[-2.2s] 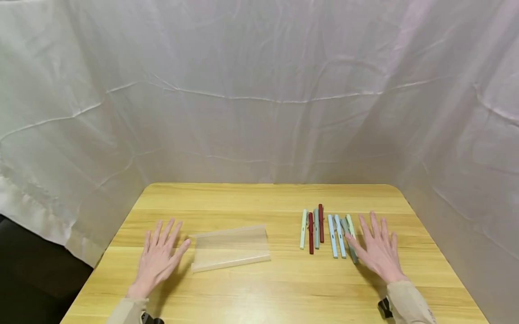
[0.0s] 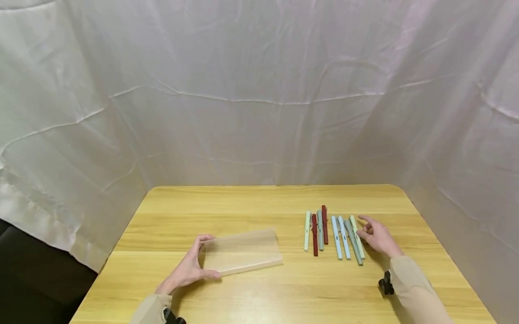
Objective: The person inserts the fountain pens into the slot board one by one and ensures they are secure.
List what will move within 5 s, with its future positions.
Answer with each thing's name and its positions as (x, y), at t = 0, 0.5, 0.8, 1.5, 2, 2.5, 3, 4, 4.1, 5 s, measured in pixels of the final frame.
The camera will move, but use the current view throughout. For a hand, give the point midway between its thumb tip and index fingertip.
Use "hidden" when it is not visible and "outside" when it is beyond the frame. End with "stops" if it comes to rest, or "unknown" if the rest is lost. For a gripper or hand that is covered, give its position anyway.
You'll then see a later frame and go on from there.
clear plastic slot board: (242, 252) (243, 253) (243, 253) (243, 253) (244, 253) (245, 252) (246, 253) (250, 253) stops
mint green fountain pen: (357, 237) (357, 237) (359, 237) (358, 237) (359, 240) (360, 239) (352, 236) (318, 234) (314, 234) (290, 237)
right hand: (359, 223) (356, 221) (355, 220) (352, 222) (354, 225) (357, 221) (352, 217) (322, 218) (319, 219) (293, 222)

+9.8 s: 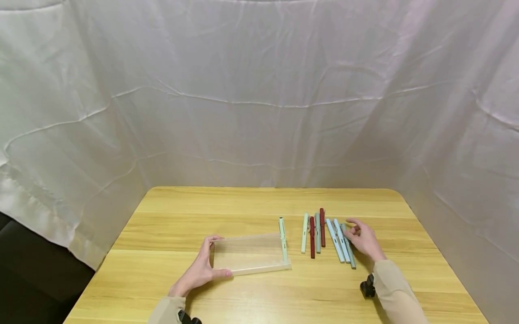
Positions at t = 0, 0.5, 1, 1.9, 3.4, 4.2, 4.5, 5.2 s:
gray-green fountain pen: (349, 247) (348, 247) (347, 245) (347, 245) (347, 244) (332, 239) (324, 237) (309, 236)
right hand: (347, 226) (346, 228) (345, 229) (345, 229) (349, 226) (335, 222) (329, 220) (316, 221)

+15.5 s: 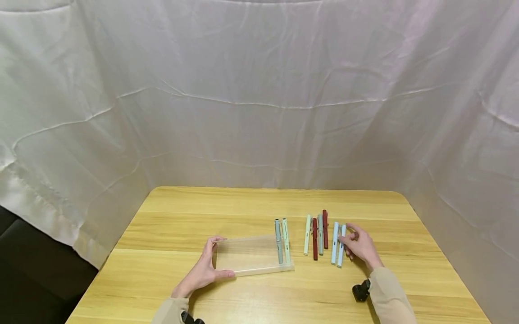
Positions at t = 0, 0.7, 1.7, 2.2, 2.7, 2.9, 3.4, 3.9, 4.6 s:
light blue fountain pen: (341, 246) (342, 248) (342, 248) (341, 247) (339, 244) (338, 244) (331, 241) (322, 239) hidden
right hand: (344, 230) (343, 231) (343, 232) (345, 230) (344, 228) (342, 227) (336, 224) (328, 224) unknown

